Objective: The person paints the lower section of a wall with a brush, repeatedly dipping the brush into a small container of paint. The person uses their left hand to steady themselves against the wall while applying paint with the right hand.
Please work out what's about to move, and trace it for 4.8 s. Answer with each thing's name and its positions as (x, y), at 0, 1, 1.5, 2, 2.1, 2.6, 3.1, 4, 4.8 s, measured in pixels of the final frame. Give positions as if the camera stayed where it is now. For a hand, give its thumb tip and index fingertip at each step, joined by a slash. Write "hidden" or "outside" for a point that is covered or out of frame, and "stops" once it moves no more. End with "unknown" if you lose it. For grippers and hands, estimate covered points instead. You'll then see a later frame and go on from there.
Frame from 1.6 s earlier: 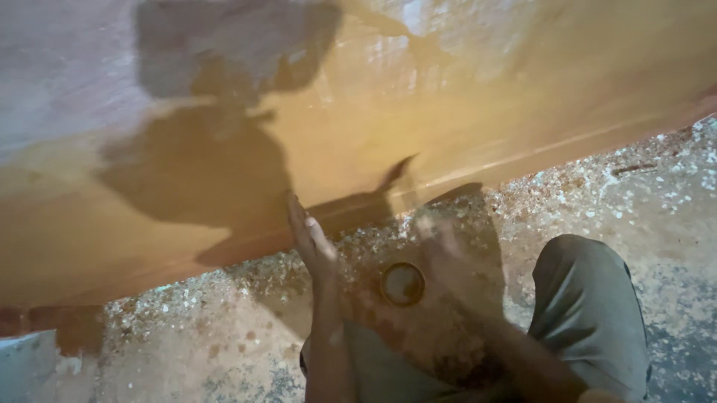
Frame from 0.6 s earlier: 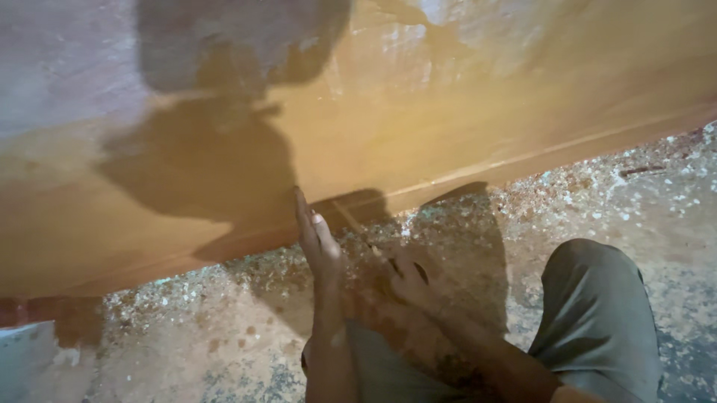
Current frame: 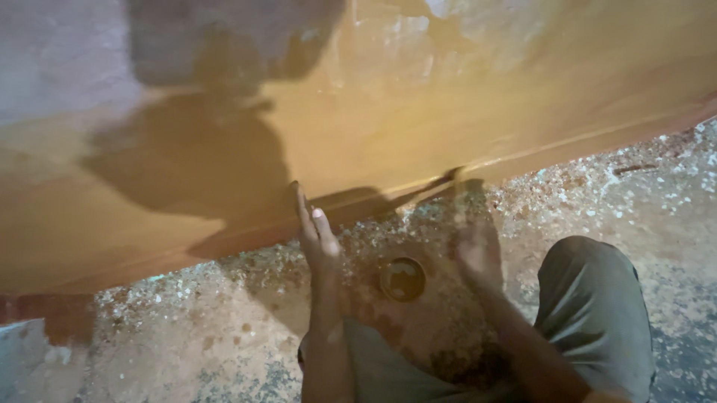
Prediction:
paintbrush with wooden handle: (460, 201) (349, 216) (547, 161) (336, 197) (474, 147) (411, 150) (620, 80) (384, 189) (335, 224)
left hand: (316, 210)/(299, 186) (306, 218)/(291, 195) (314, 215)/(298, 192) (321, 215)/(301, 191) (322, 214)/(299, 189) (328, 215)/(307, 192) (321, 216)/(297, 190) (304, 215)/(296, 196) (267, 248)/(240, 215)
right hand: (469, 230)/(475, 226) (381, 257)/(388, 239) (529, 205)/(536, 196) (377, 251)/(367, 219) (489, 191)/(484, 184) (427, 225)/(429, 185) (626, 145)/(621, 102) (402, 216)/(394, 200) (348, 258)/(346, 248)

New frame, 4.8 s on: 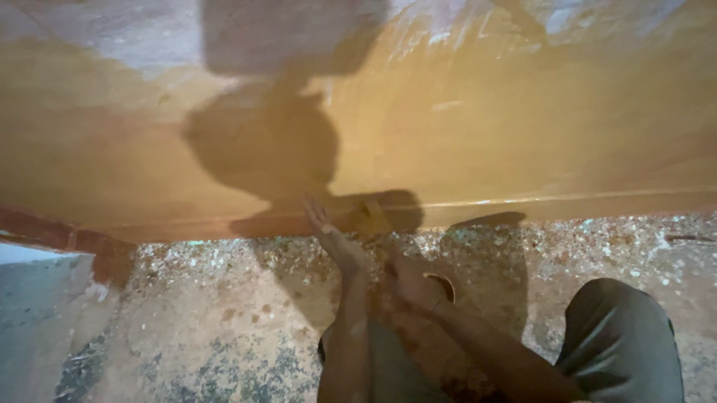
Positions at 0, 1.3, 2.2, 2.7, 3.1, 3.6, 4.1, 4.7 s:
paintbrush with wooden handle: (379, 229) (456, 160) (556, 147) (509, 233) outside (582, 226) outside outside
left hand: (325, 232)/(303, 200) (337, 221)/(321, 201) (378, 212)/(361, 187) (386, 217)/(370, 188) (391, 218)/(374, 189) (399, 214)/(382, 184) (397, 213)/(380, 186) (404, 213)/(384, 187)
right hand: (386, 264)/(385, 254) (500, 213)/(478, 182) (619, 204)/(584, 184) (528, 281)/(523, 252) outside (595, 252)/(591, 227) outside (694, 247)/(695, 247)

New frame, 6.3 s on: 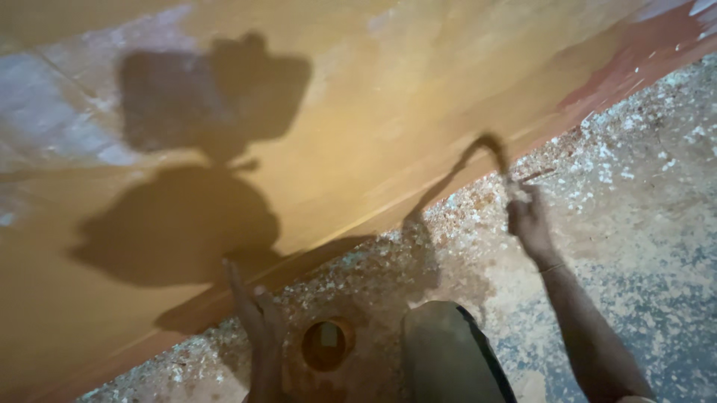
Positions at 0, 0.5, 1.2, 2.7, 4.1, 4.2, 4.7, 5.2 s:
paintbrush with wooden handle: (505, 174) (386, 230) (366, 224) (401, 210) (403, 217) (474, 185) (443, 239) (388, 283)
left hand: (257, 286)/(230, 262) (259, 281)/(233, 257) (255, 286)/(229, 262) (240, 292)/(213, 268) (231, 295)/(213, 272) (231, 293)/(214, 273) (257, 282)/(240, 262) (295, 302)/(269, 271)
right hand: (507, 200)/(507, 194) (422, 254)/(416, 231) (406, 250)/(400, 230) (402, 253)/(412, 230) (444, 250)/(428, 216) (508, 222)/(500, 199) (446, 274)/(455, 263) (425, 293)/(405, 279)

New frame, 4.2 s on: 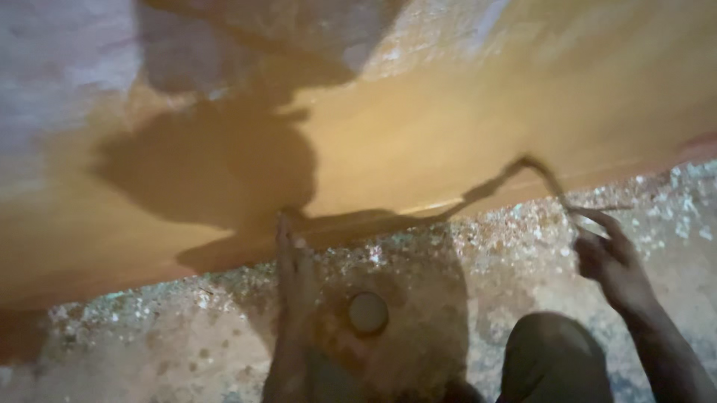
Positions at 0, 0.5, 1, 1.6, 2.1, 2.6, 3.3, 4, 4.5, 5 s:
paintbrush with wooden handle: (559, 195) (497, 242) (440, 270) (396, 300) (395, 230) (410, 232) (492, 223) (494, 227) (353, 244) (490, 203)
left hand: (299, 239)/(283, 216) (322, 236)/(304, 213) (348, 265)/(332, 229) (349, 260)/(328, 223) (345, 257)/(311, 218) (339, 256)/(310, 219) (340, 255)/(305, 215) stops
right hand: (588, 240)/(583, 216) (492, 276)/(503, 268) (476, 289)/(459, 270) (423, 308)/(405, 298) (423, 267)/(416, 249) (416, 267)/(407, 266) (478, 262)/(482, 255) (486, 258)/(494, 244) (384, 281)/(378, 267) (480, 253)/(479, 244)

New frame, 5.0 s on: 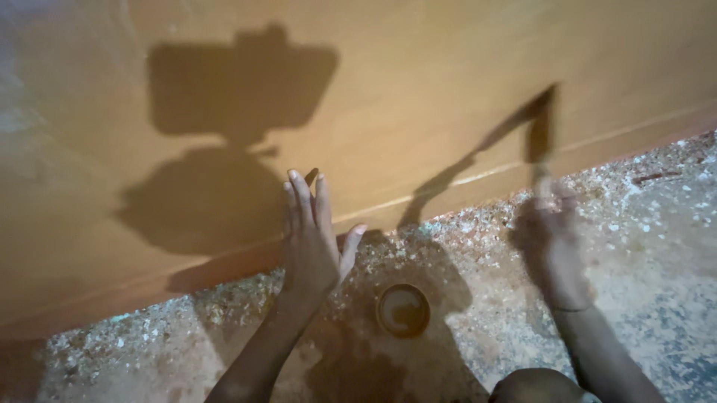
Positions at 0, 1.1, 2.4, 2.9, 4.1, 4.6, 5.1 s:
paintbrush with wooden handle: (540, 154) (383, 234) (523, 199) (370, 249) (565, 175) (438, 210) (611, 165)
right hand: (533, 218)/(529, 208) (422, 267)/(416, 256) (524, 233)/(528, 217) (418, 276)/(412, 258) (567, 216)/(572, 203) (469, 248)/(463, 245) (587, 200)/(601, 190)

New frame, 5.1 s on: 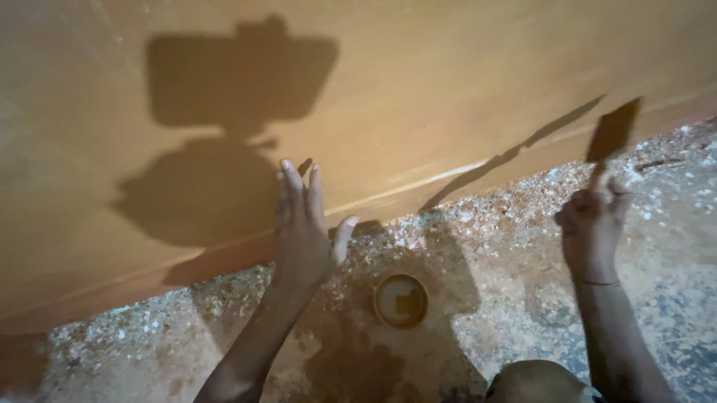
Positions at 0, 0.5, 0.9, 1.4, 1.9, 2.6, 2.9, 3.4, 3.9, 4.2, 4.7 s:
paintbrush with wooden handle: (605, 151) (414, 209) (517, 179) (497, 174) (440, 178) (321, 238) (266, 251) (395, 224) (229, 291) (366, 237) (219, 282)
left hand: (353, 216)/(309, 168) (354, 212)/(308, 165) (356, 213)/(310, 166) (352, 214)/(309, 168) (346, 216)/(301, 171) (353, 261)/(368, 256) (304, 291)/(275, 271) (382, 272)/(372, 243) (260, 305)/(264, 306) (384, 265)/(382, 268) (241, 290)/(257, 296)
right hand: (581, 186)/(596, 176) (450, 245)/(442, 228) (503, 218)/(511, 211) (509, 211)/(510, 192) (449, 222)/(451, 201) (371, 277)/(351, 242) (411, 173)/(417, 109) (426, 175)/(441, 96) (421, 174)/(439, 96) (425, 177)/(441, 96) (424, 179)/(440, 101)

